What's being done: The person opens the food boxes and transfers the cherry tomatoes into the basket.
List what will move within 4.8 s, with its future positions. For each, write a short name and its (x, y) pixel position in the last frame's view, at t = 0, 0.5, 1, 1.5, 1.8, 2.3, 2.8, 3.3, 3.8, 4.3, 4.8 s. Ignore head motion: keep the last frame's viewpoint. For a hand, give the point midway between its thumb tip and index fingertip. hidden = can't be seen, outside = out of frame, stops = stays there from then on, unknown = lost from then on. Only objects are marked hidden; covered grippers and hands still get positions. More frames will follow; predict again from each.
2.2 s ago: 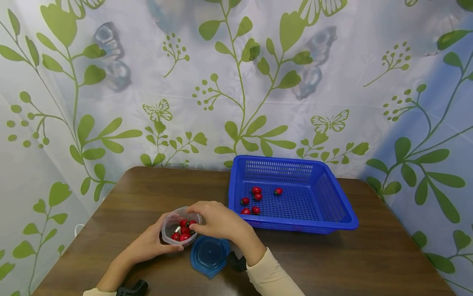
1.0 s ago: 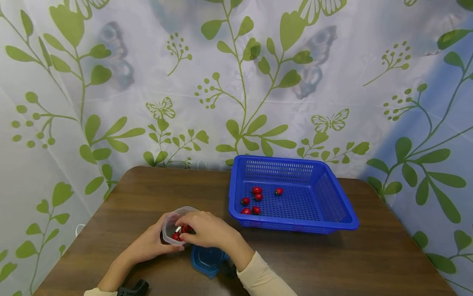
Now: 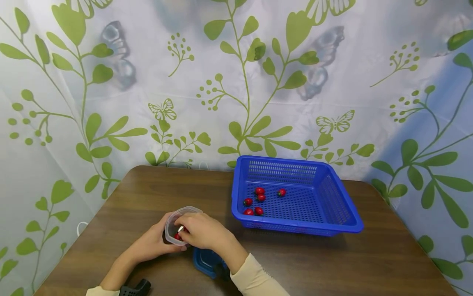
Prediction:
red cherry tomato: hidden hidden hidden hidden hidden hidden (183, 229) (184, 225) (186, 221) (191, 216) (195, 212)
right hand: (180, 230) (179, 232) (178, 234) (180, 235) (180, 237) (177, 239) (177, 237) (177, 232) (178, 227) (183, 220) (187, 217)

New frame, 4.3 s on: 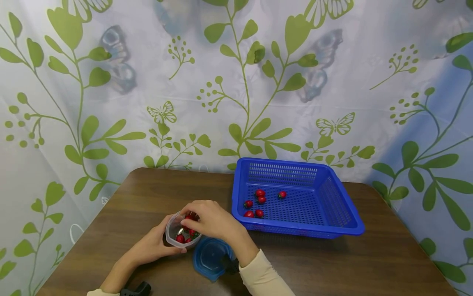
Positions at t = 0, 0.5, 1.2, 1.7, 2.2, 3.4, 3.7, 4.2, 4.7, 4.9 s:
red cherry tomato: (191, 216) (195, 212) (203, 206) (209, 202) (216, 198) (236, 190) (242, 189) hidden hidden hidden
right hand: (183, 220) (187, 217) (196, 209) (203, 204) (212, 200) (231, 192) (238, 190) (247, 188) (257, 187) (260, 187)

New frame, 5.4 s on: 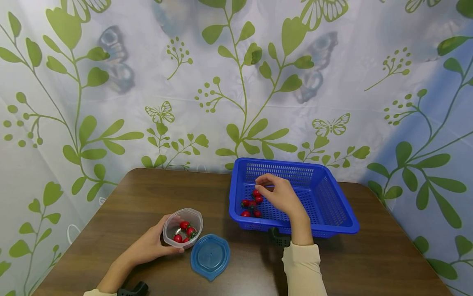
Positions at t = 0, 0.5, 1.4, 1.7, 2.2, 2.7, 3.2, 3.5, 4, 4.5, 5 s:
right hand: (259, 186) (255, 187) (241, 187) (234, 190) (228, 193) (217, 199) (206, 207) (202, 209) (191, 218) (183, 226) (182, 225)

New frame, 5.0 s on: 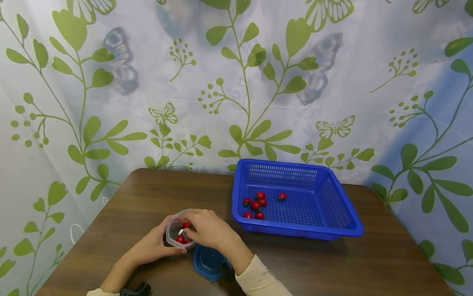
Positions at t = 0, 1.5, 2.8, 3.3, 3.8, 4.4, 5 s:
red cherry tomato: (186, 224) hidden (175, 235) (174, 234) (178, 226) (182, 219) (188, 213)
right hand: (185, 227) (187, 233) (175, 238) (175, 238) (178, 229) (182, 221) (188, 215)

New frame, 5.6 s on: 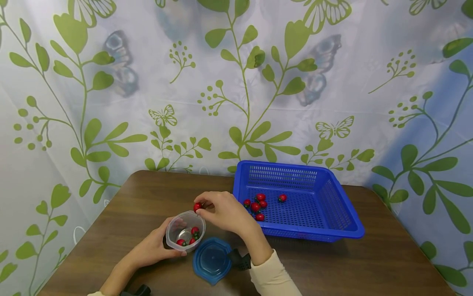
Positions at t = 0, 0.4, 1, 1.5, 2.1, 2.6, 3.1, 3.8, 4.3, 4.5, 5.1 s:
red cherry tomato: (197, 207) (203, 203) (215, 196) (226, 191) (238, 188) (248, 186) (256, 185) (259, 186) (256, 205) stops
right hand: (198, 209) (204, 205) (216, 199) (228, 194) (240, 190) (250, 187) (258, 186) (261, 187) (261, 187) (260, 187) (254, 187)

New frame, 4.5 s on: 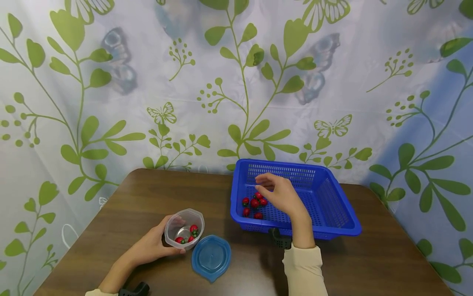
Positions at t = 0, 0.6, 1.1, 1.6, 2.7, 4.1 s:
right hand: (259, 185) (253, 185) (241, 187) (229, 192) (208, 204) (187, 223)

